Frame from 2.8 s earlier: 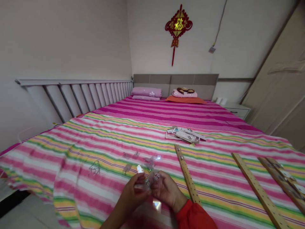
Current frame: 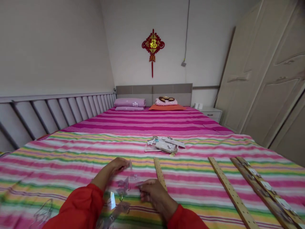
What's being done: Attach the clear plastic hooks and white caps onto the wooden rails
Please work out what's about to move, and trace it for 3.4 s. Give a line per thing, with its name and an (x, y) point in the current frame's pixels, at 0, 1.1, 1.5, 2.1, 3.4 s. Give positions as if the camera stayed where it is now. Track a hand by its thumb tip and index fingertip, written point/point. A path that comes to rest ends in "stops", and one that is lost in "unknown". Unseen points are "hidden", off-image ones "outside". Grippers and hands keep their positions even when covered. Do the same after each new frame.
wooden rail with holes: (163, 183) (165, 195) (194, 203) (237, 214) (152, 197)
wooden rail with holes: (229, 189) (229, 189) (229, 189) (240, 210) (156, 196)
clear plastic hook: (130, 165) (129, 171) stops
left hand: (132, 163)/(127, 166) (170, 209)/(164, 195) (188, 228)/(182, 215) outside (160, 219)/(151, 205)

